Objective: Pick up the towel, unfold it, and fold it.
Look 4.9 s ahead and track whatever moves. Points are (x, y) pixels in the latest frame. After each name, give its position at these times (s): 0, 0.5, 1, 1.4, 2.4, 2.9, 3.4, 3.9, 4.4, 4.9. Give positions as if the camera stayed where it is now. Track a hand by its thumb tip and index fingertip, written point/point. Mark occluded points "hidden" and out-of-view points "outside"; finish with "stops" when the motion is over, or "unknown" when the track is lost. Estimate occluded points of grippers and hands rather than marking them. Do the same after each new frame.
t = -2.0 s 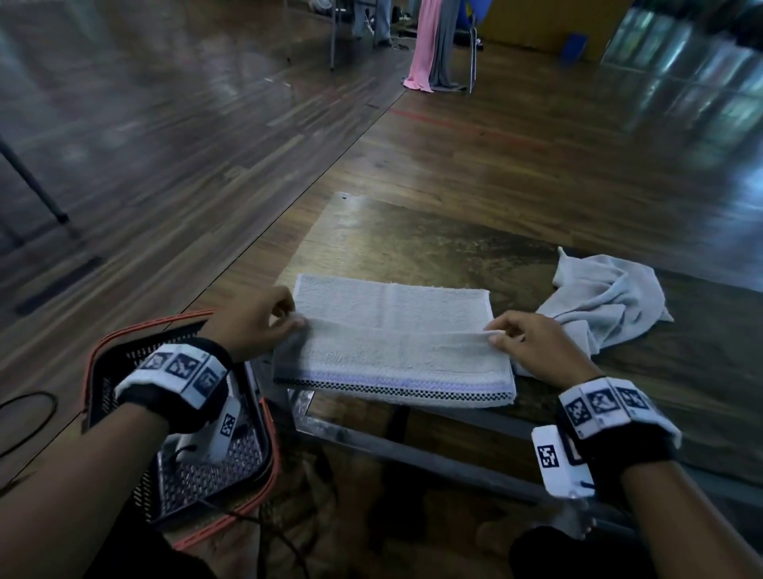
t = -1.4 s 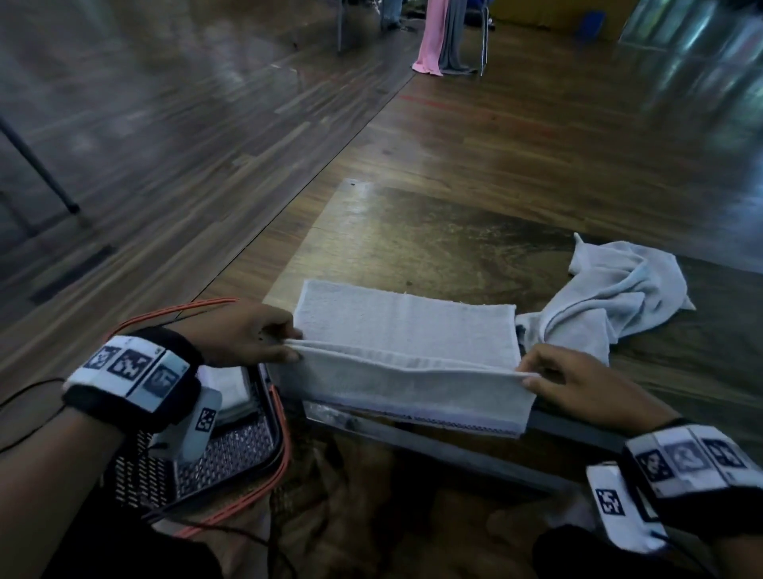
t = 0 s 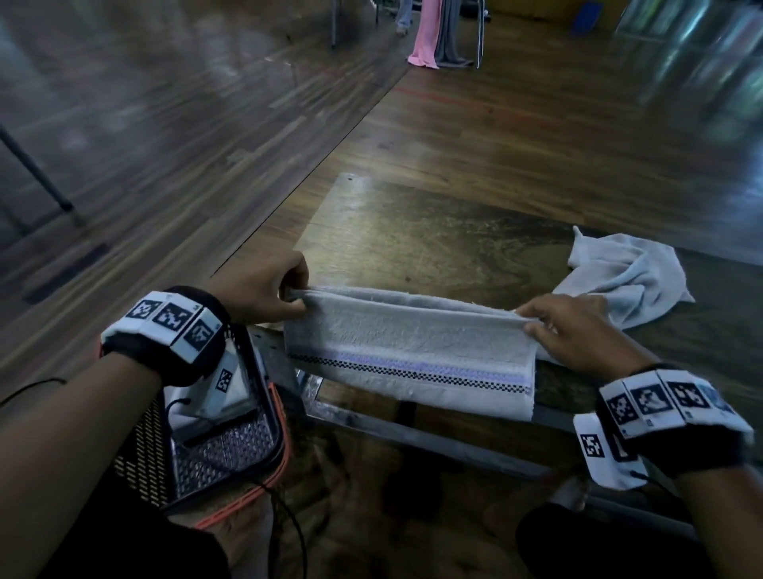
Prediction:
white towel with checkered stripe: (411, 350) (424, 238) (409, 303) (409, 303) (408, 307) (409, 307) (397, 308) (414, 311) (401, 308) (373, 307)
left hand: (304, 308)/(301, 289) (292, 226)/(299, 209) (302, 312)/(312, 309) (305, 321)/(311, 318) (295, 307)/(299, 307) (309, 332)/(317, 325) (286, 316)/(293, 315) (353, 297)/(352, 264) (310, 314)/(292, 275) (303, 324)/(284, 325)
right hand: (523, 319)/(512, 309) (559, 269)/(549, 250) (516, 351)/(500, 342) (518, 355)/(504, 345) (530, 342)/(519, 338) (502, 356)/(493, 344) (464, 309)/(455, 307) (375, 307)/(381, 277) (474, 326)/(479, 298) (390, 256)/(402, 244)

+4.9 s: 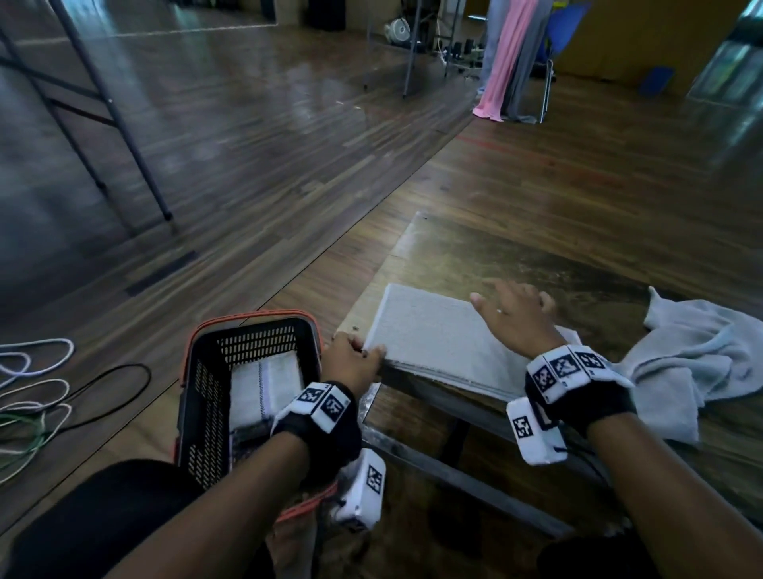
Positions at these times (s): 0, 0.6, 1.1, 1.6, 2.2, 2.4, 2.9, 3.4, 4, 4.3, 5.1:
white towel with checkered stripe: (451, 340) (422, 322) (433, 315) (435, 324) (441, 330) (444, 327) (444, 327) (450, 336) (494, 361) (511, 380) (501, 389)
left hand: (384, 347)/(366, 346) (361, 305)/(355, 303) (435, 341)/(443, 325) (466, 378)/(469, 369) (473, 403)/(481, 394) (477, 386)/(489, 380) (487, 389)/(497, 372) (420, 328)/(428, 305) (462, 336)/(442, 336) (480, 341)/(469, 333) (465, 328)/(467, 329)
right hand: (474, 294)/(482, 285) (400, 255)/(406, 257) (484, 289)/(472, 285) (486, 311)/(484, 306) (490, 315)/(489, 312) (496, 309)/(493, 305) (494, 314)/(488, 304) (441, 402)/(443, 385) (523, 378)/(520, 369) (544, 364)/(537, 362) (545, 347)/(538, 347)

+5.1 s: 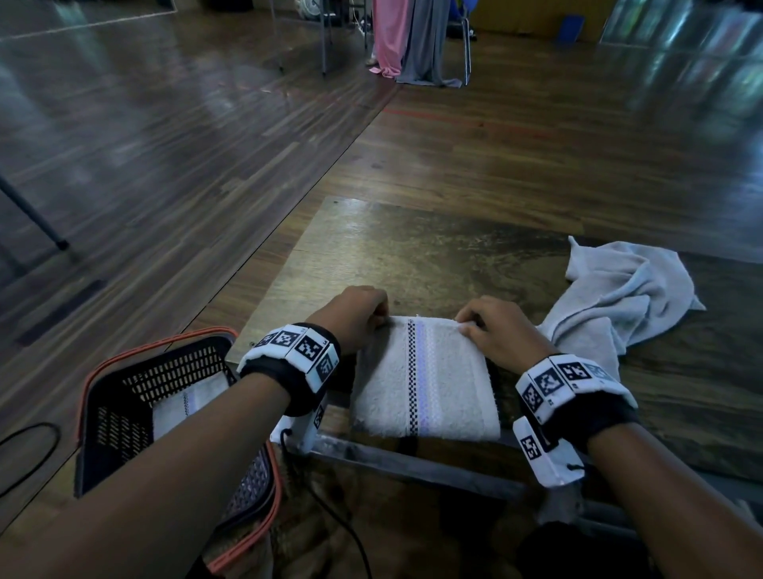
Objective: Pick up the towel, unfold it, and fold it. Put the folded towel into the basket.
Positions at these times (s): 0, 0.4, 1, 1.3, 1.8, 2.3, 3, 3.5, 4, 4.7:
white towel with checkered stripe: (423, 377) (424, 375) (424, 370) (432, 378) (428, 373) (422, 372) (408, 519) hidden (107, 484) (179, 414)
left hand: (376, 318)/(379, 319) (379, 314)/(380, 314) (376, 310)/(374, 310) (411, 333)/(410, 325) (400, 346)/(383, 306) (380, 338)/(342, 352) (336, 455)/(345, 451) outside (75, 500)/(78, 495) (151, 428)/(152, 422)
right hand: (462, 323)/(457, 323) (463, 322)/(468, 320) (464, 315)/(463, 318) (448, 342)/(449, 331) (458, 347)/(481, 305) (454, 359)/(483, 386) (489, 490)/(473, 446) (237, 312)/(218, 272) (182, 439)/(178, 450) (217, 392)/(223, 389)

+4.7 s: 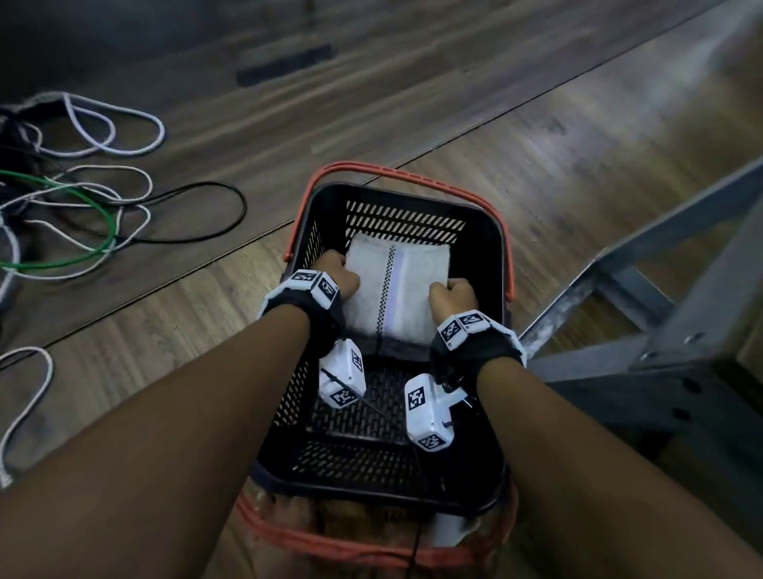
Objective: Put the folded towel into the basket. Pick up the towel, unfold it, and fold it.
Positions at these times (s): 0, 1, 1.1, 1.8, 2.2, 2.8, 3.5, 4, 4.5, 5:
left hand: (348, 278)/(346, 268) (379, 273)/(376, 245) (380, 276)/(375, 246) (372, 308)/(362, 290) (417, 252)/(369, 248) unknown
right hand: (438, 286)/(439, 283) (402, 295)/(428, 266) (402, 296)/(428, 265) (409, 308)/(427, 287) (549, 364)/(570, 373) unknown

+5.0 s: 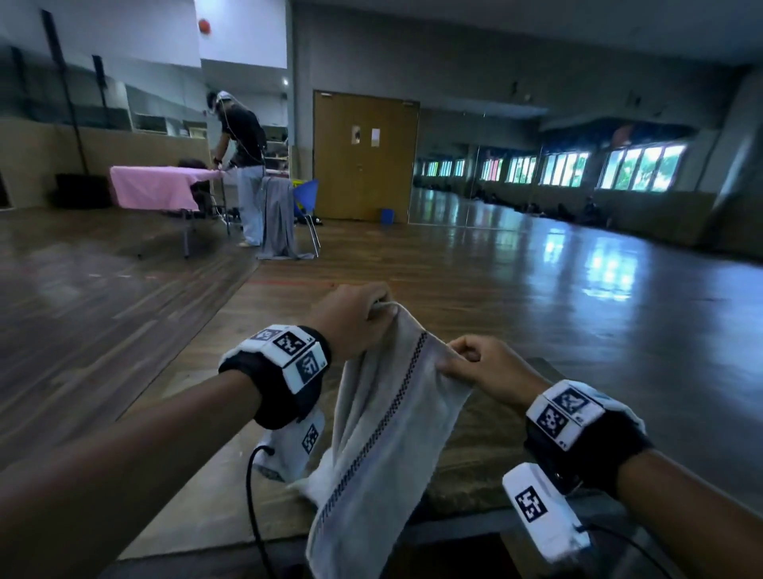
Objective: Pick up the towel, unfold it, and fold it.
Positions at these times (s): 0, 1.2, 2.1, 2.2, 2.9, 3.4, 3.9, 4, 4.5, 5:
white towel with checkered stripe: (381, 436) (416, 403) (394, 414) (379, 365) (301, 242) (275, 284) (279, 491) (279, 489) stops
left hand: (392, 307)/(380, 321) (387, 268)/(378, 294) (228, 40)/(218, 87) outside outside (85, 189)/(59, 211) (156, 456)/(151, 461) (157, 487)/(160, 484) (175, 509)/(177, 507) (176, 503)/(185, 500)
right hand: (435, 362)/(438, 359) (433, 284)/(436, 293) (525, 200)/(518, 196) (528, 143)/(522, 132) (469, 65)/(466, 73) (434, 219)/(437, 218) (381, 424)/(382, 426) (375, 447)/(376, 449) (372, 483)/(368, 487) (372, 475)/(371, 477)

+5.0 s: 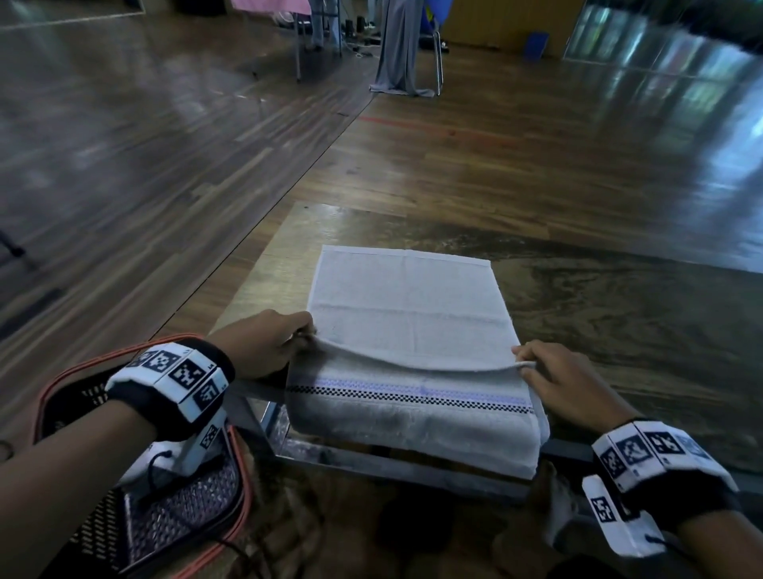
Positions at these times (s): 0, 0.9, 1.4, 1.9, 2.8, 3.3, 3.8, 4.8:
white towel with checkered stripe: (415, 356) (417, 362) (420, 381) (427, 376) (425, 374) (425, 403) (443, 524) (432, 382)
left hand: (302, 341)/(310, 339) (318, 327)/(317, 326) (310, 383)/(308, 377) (325, 294)/(317, 298) (336, 308)/(332, 304) (294, 328)/(301, 319) (249, 380)/(255, 374) (294, 378)/(290, 374)
right hand: (518, 371)/(519, 374) (517, 343)/(512, 344) (540, 415)/(541, 417) (546, 335)/(549, 339) (524, 339)/(522, 338) (580, 390)/(568, 386) (684, 472)/(672, 457) (581, 429)/(580, 425)

